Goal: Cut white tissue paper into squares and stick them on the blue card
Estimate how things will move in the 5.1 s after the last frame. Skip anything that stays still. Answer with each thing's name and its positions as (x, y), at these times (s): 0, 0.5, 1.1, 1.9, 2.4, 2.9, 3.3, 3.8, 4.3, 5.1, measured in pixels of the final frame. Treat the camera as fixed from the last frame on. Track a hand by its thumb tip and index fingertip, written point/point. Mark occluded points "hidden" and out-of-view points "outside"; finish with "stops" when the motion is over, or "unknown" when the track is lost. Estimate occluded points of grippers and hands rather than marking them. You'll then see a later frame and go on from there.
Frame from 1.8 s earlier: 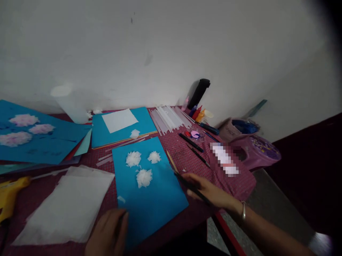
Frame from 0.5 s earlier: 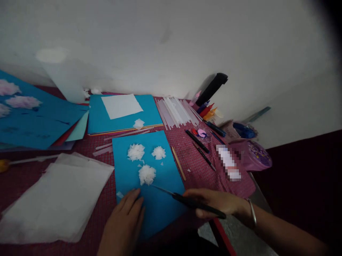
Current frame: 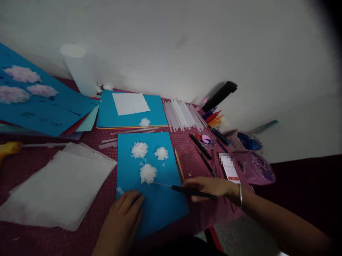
black-handled scissors: (183, 190) (178, 184) (177, 194) (173, 196) (169, 199) (170, 201) (175, 200) (168, 196) (182, 181) (203, 174)
left hand: (139, 208)/(144, 197) (139, 208)/(144, 198) (136, 201)/(138, 188) (129, 193)/(136, 185) (131, 194)/(139, 183) (131, 193)/(139, 183) (131, 191)/(136, 181) (130, 192)/(138, 183) (129, 189)/(133, 180) (136, 182)/(137, 169)
right hand: (193, 204)/(183, 196) (186, 197)/(179, 190) (186, 209)/(185, 202) (180, 209)/(181, 207) (173, 215)/(177, 213) (175, 220)/(174, 209) (180, 217)/(180, 213) (172, 210)/(175, 209) (190, 201)/(179, 184) (207, 186)/(200, 171)

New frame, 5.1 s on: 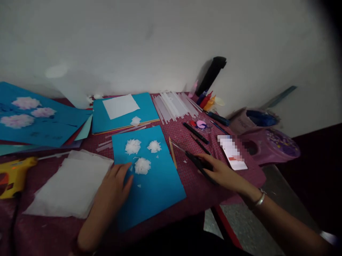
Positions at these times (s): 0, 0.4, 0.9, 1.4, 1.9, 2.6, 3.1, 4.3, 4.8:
black-handled scissors: (194, 159) (194, 170) (190, 152) (189, 146) stops
left hand: (131, 175)/(132, 164) (149, 166)/(142, 148) (153, 161)/(154, 157) (137, 174)/(137, 166) (132, 189)/(127, 171) (134, 182)/(136, 170) (115, 224)/(116, 228) (97, 235)/(98, 226) unknown
right hand: (200, 169)/(192, 157) (204, 184)/(196, 169) (197, 162)/(195, 150) (195, 155)/(195, 144) (175, 167)/(168, 159) (163, 215)/(154, 211) (177, 205)/(169, 206) (179, 211)/(172, 212) (174, 215)/(168, 213)

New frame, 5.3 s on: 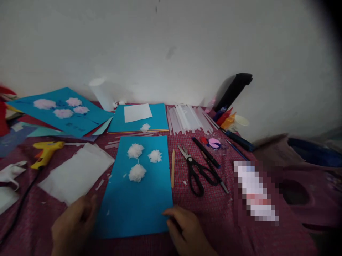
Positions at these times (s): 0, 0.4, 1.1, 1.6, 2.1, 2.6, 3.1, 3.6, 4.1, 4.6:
right hand: (170, 222)/(161, 218) (170, 222)/(162, 219) (169, 217)/(162, 214) (163, 198)/(156, 193) (155, 179)/(155, 163) (153, 183)/(157, 168) (155, 188)/(149, 183) (161, 198)/(148, 192) stops

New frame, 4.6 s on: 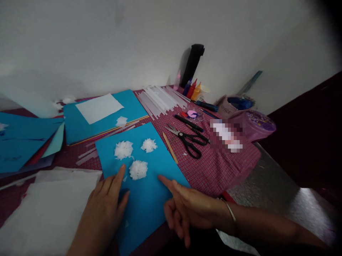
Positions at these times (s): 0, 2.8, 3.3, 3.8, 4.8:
right hand: (175, 177)/(159, 180) (166, 216)/(168, 226) (167, 225)/(166, 231) (169, 199)/(170, 204) (171, 195)/(170, 202)

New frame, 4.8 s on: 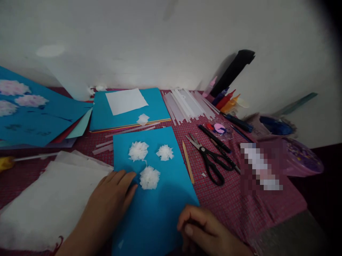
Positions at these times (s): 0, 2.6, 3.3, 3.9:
right hand: (183, 226)/(178, 231) (180, 222)/(178, 226) (150, 230)/(147, 222) (154, 251)/(156, 240)

